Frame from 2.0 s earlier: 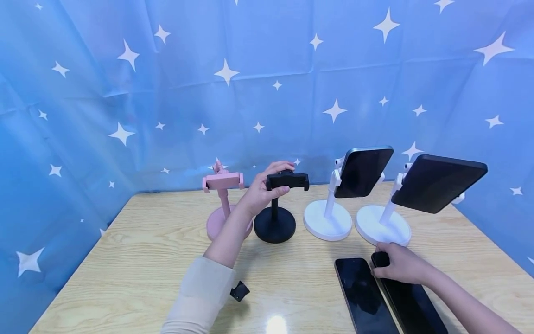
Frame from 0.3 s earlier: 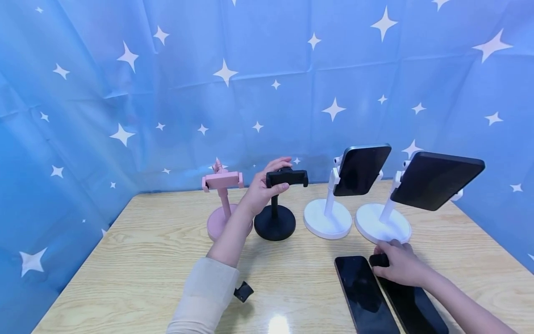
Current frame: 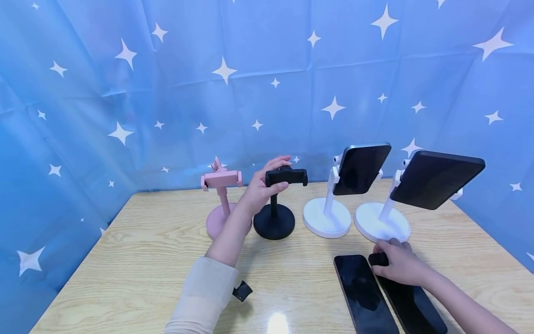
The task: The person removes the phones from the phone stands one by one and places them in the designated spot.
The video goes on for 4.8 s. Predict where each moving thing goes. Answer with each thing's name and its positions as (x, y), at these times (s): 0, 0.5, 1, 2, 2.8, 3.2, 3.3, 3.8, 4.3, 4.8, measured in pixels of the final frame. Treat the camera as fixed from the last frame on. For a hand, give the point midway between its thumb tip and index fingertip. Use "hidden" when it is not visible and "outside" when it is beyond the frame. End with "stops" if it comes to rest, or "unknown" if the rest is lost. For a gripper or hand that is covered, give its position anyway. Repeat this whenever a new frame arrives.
phone with light blue edges: (360, 170) (360, 170) (360, 170) (360, 170) (361, 169) (359, 171) (358, 173) (358, 176) (357, 178) (359, 183)
white phone stand: (329, 198) (329, 198) (329, 198) (329, 198) (335, 198) (335, 199) (335, 199) (336, 201) (336, 204) (333, 213)
left hand: (296, 174) (294, 169) (278, 183) (343, 190) (348, 172) (346, 176) (346, 176) (344, 179) (342, 181) (342, 187)
right hand: (380, 263) (380, 264) (381, 258) (378, 196) (378, 171) (377, 177) (377, 178) (375, 181) (374, 183) (375, 192)

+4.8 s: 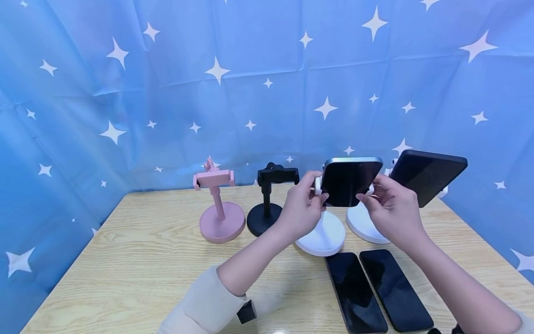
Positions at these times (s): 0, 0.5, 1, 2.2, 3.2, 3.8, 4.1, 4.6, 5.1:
phone with light blue edges: (349, 182) (331, 193) (312, 214) (311, 241) (308, 243) (309, 242) (308, 241) stops
white phone stand: (324, 212) (302, 228) (288, 246) (285, 261) (283, 263) (280, 261) stops
left hand: (332, 186) (316, 197) (298, 218) (295, 248) (314, 250) (307, 244) (306, 242) (302, 240) (300, 249)
right hand: (364, 190) (348, 202) (330, 221) (329, 251) (300, 261) (283, 237) (285, 225) stops

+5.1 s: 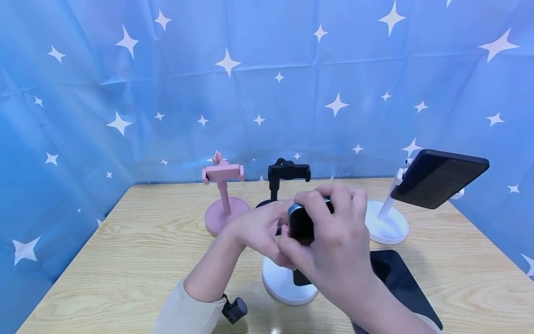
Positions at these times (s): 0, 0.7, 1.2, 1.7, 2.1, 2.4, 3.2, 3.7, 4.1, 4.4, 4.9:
phone with light blue edges: (317, 238) (319, 246) (325, 255) (330, 258) (334, 260) (336, 261) (379, 276) (444, 297) (459, 300) (456, 298) (452, 298)
white phone stand: (290, 260) (290, 260) (291, 259) (291, 258) (292, 258) (293, 258) (297, 257) (307, 242) (324, 227) (329, 215) (331, 201)
left hand: (314, 248) (320, 253) (321, 251) (325, 247) (330, 241) (327, 228) (333, 236) (347, 222) (365, 207) (370, 194) (375, 182)
right hand: (298, 222) (300, 220) (320, 240) (332, 248) (327, 245) (334, 252) (365, 242) (406, 264) (423, 269) (423, 271) (419, 271)

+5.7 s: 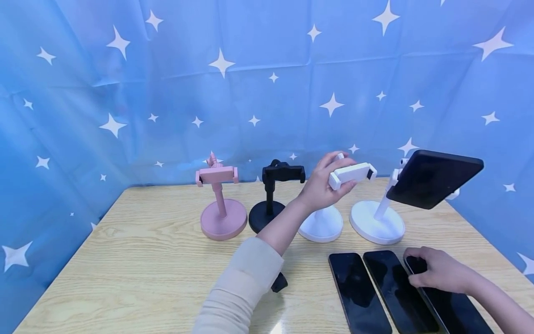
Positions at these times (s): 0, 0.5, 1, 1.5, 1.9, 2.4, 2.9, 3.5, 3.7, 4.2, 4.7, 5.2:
phone with light blue edges: (446, 297) (447, 298) (439, 292) (435, 289) stops
left hand: (362, 174) (358, 171) (357, 172) (357, 172) (357, 172) (357, 172) (357, 171) (354, 169) (349, 169) (358, 199) (399, 181) (407, 181)
right hand: (413, 269) (413, 268) (412, 260) (408, 257) (405, 256) (405, 253) (405, 254) (409, 254) (414, 246) (438, 219) (438, 192) (450, 194)

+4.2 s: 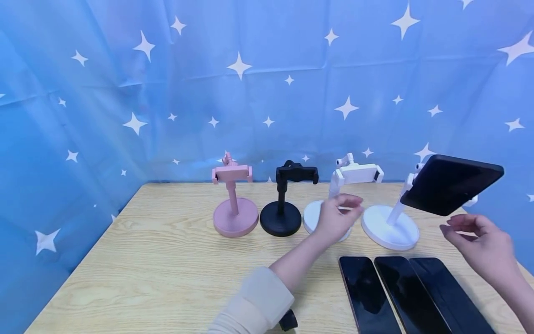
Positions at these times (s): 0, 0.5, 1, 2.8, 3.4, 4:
phone in thick black case: (450, 185) (451, 185) (458, 189) (433, 207) (378, 216) (353, 228)
white phone stand: (397, 209) (404, 215) (402, 216) (375, 235) (326, 244) (304, 249)
left hand: (371, 203) (414, 186) (422, 186) (391, 203) (341, 215) (318, 232)
right hand: (454, 226) (455, 198) (467, 201) unknown

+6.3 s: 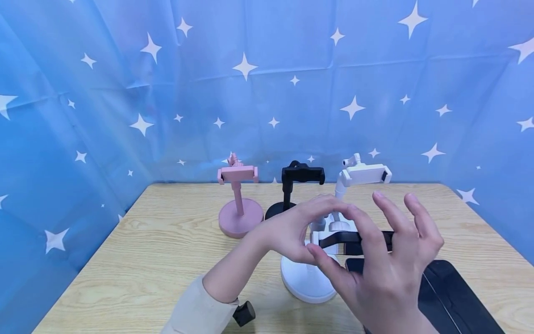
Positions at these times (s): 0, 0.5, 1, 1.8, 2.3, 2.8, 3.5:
phone in thick black case: (367, 241) (371, 242) (371, 238) (367, 233) hidden hidden (355, 243)
left hand: (350, 236) (346, 243) (347, 242) (350, 249) (347, 249) (348, 255) (342, 259)

